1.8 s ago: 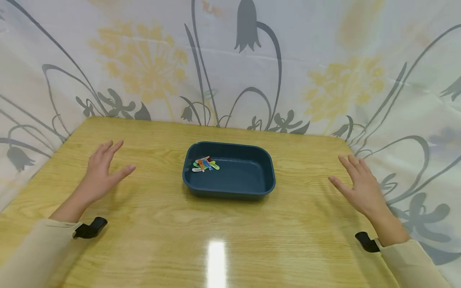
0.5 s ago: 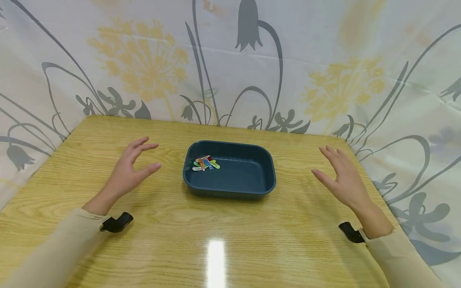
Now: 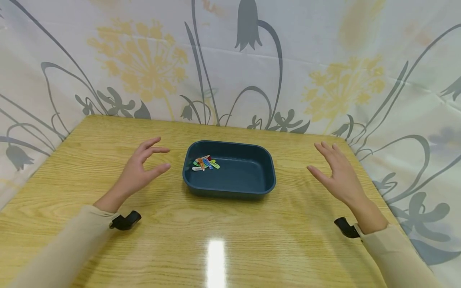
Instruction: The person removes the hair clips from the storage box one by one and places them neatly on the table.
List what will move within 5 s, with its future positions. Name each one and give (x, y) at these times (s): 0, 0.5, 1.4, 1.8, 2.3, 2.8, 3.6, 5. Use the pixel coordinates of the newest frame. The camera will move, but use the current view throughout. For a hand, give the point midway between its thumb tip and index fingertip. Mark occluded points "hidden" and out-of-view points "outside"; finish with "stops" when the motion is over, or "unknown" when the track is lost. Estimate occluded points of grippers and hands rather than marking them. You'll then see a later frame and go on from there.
left hand: (172, 159) (185, 160) (194, 170) stops

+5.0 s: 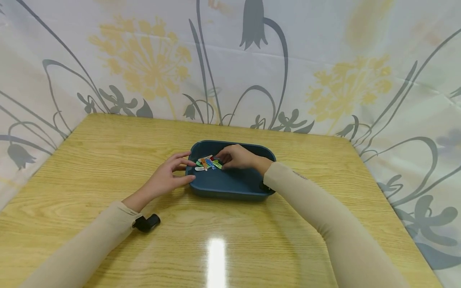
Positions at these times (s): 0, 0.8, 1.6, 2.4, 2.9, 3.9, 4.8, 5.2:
light green hair clip: (218, 165) (217, 168) (217, 170) (218, 159) (223, 153) (255, 148) (283, 161) (290, 164)
right hand: (220, 163) (220, 168) (221, 170) (219, 159) (225, 153) (257, 149) (286, 161) (291, 164)

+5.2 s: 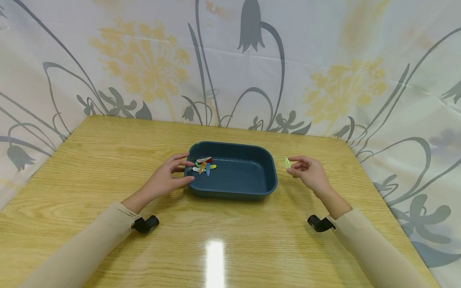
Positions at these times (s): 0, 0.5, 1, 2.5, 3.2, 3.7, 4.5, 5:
light green hair clip: (287, 164) (291, 172) (291, 177) (288, 174) stops
right hand: (289, 164) (293, 170) (292, 174) (294, 157) (280, 148) (269, 142) (242, 142) (226, 150)

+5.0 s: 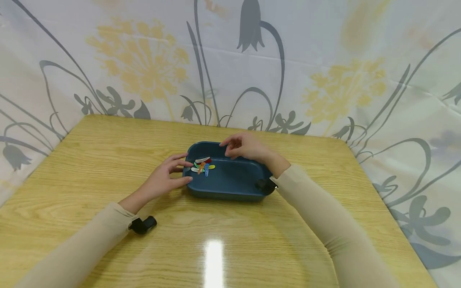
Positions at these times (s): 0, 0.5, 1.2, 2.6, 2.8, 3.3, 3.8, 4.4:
orange hair clip: (202, 167) (202, 167) (202, 167) (207, 168) (208, 166) (209, 150) (220, 138) (244, 134)
right hand: (225, 150) (216, 155) (207, 164) (209, 168) (208, 164) (209, 151) (219, 139) (242, 134)

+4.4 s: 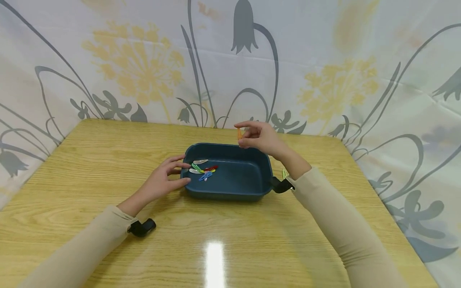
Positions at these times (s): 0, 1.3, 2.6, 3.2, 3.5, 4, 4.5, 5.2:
orange hair clip: (240, 134) (273, 148) (290, 164) (294, 173) stops
right hand: (238, 134) (272, 146) (291, 163) (295, 170) (293, 171) (292, 173) (292, 172) (295, 160)

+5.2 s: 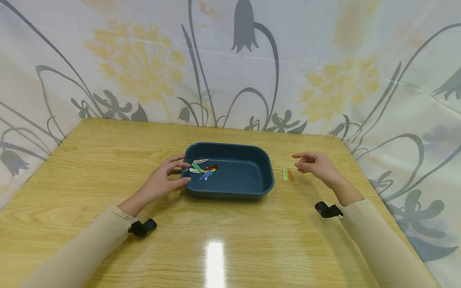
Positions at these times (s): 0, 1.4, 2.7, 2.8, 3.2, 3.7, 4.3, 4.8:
right hand: (295, 160) (268, 145) (226, 143) (223, 145) (220, 153) (214, 168) (208, 172) (213, 174)

